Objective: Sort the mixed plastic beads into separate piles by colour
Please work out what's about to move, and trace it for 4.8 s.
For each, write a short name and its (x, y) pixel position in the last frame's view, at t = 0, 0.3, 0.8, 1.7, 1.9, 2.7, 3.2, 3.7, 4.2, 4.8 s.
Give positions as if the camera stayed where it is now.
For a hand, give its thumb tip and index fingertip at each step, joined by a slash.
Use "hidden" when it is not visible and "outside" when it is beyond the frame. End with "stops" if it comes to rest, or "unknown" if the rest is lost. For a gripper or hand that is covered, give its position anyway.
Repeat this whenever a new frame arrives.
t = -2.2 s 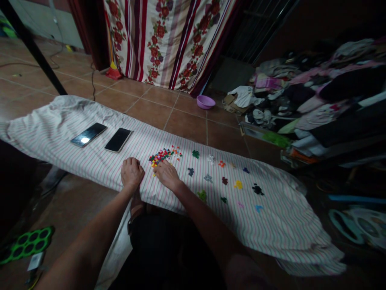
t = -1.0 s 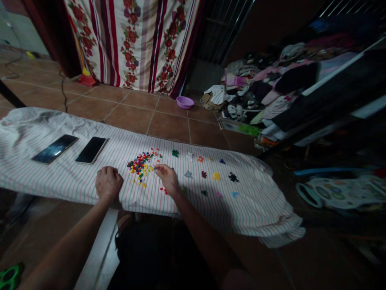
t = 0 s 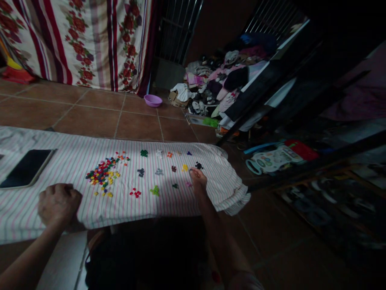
small plastic bead: (190, 171) (183, 168) (167, 168) hidden hidden hidden hidden hidden hidden hidden
white plastic bead: hidden hidden hidden hidden hidden (114, 181) (161, 154) (161, 154) hidden hidden
right hand: (191, 172)/(191, 169) (184, 170)/(184, 168) (168, 169)/(167, 167) (142, 170)/(137, 170) (133, 172)/(130, 173) (117, 184)/(113, 182) (164, 155)/(161, 153) (164, 156)/(161, 152) (129, 174)/(125, 173) (111, 185)/(107, 186)

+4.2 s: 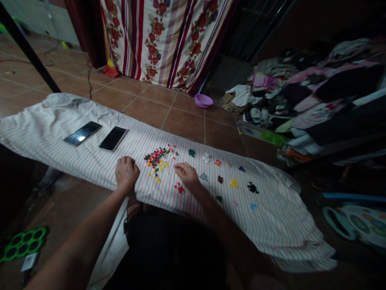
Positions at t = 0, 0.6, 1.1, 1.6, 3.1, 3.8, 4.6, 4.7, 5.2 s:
dark purple plastic bead: hidden (160, 171) (243, 169) (246, 169) hidden hidden hidden hidden hidden
yellow plastic bead: hidden hidden hidden hidden (158, 175) (183, 173) (238, 185) (238, 185) (235, 183)
right hand: (178, 169)/(174, 167) (162, 173)/(159, 173) (247, 170)/(241, 166) (248, 172)/(245, 166) (160, 181)/(158, 178) (186, 176)/(181, 173) (242, 188)/(238, 183) (241, 188)/(237, 183) (231, 185)/(234, 181)

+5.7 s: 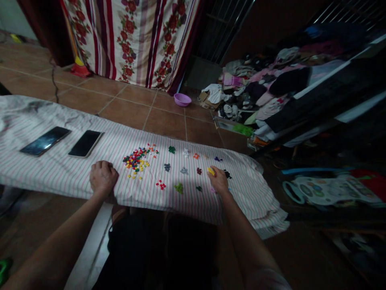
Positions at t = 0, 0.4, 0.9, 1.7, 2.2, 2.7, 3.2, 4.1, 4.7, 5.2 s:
yellow plastic bead: hidden hidden (140, 178) (171, 169) (214, 171) hidden hidden hidden hidden hidden
yellow plastic bead: hidden hidden hidden hidden hidden hidden hidden (188, 165) (211, 169) hidden
right hand: (209, 173)/(210, 168) (210, 168)/(210, 166) (144, 179)/(141, 177) (172, 170)/(169, 168) (217, 172)/(214, 170) (210, 167)/(207, 165) (153, 167)/(150, 166) (191, 166)/(187, 164) (214, 170)/(210, 167) (173, 164)/(169, 163)

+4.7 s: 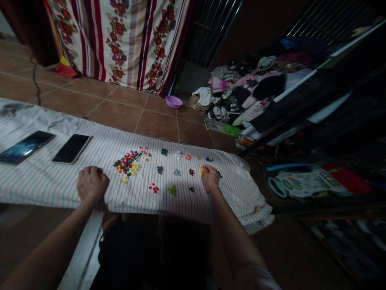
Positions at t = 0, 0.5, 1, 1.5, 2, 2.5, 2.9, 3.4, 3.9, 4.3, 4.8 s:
yellow plastic bead: hidden hidden (139, 165) (146, 163) (201, 169) (204, 171) hidden hidden hidden hidden hidden
yellow plastic bead: hidden hidden hidden hidden hidden hidden hidden (127, 180) (137, 177) (188, 172) (206, 173)
right hand: (206, 170)/(202, 167) (166, 167)/(162, 165) (141, 167)/(137, 167) (148, 167)/(146, 167) (202, 170)/(200, 168) (206, 172)/(202, 170) (191, 168)/(188, 165) (128, 183)/(126, 181) (139, 179)/(137, 179) (189, 174)/(188, 173) (209, 175)/(206, 173)

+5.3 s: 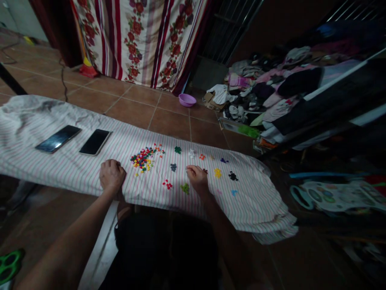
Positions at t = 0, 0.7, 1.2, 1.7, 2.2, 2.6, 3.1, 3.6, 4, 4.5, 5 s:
yellow plastic bead: hidden (147, 167) (182, 168) (218, 172) (217, 172) hidden hidden hidden hidden hidden hidden
yellow plastic bead: hidden hidden hidden hidden hidden hidden hidden (151, 165) (153, 165) (216, 177) (218, 174)
right hand: (189, 171)/(186, 169) (148, 170)/(146, 170) (184, 170)/(181, 168) (221, 173)/(217, 171) (221, 173)/(217, 170) (214, 172)/(211, 170) (211, 169)/(208, 167) (152, 168)/(149, 166) (154, 169)/(153, 168) (217, 179)/(217, 179) (216, 177)/(220, 169)

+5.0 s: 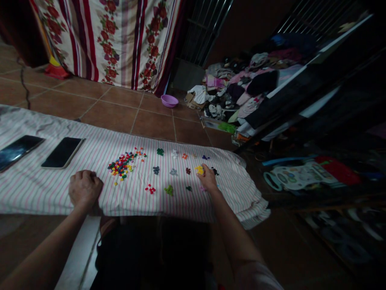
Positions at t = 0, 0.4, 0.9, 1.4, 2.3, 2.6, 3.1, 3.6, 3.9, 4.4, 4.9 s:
yellow plastic bead: hidden hidden hidden hidden (133, 173) (184, 168) (203, 169) hidden hidden hidden hidden
right hand: (198, 174)/(202, 166) (197, 169)/(198, 166) (200, 167)/(200, 166) (152, 170)/(150, 170) (136, 176)/(133, 174) (185, 170)/(182, 169) (206, 170)/(202, 168) unknown

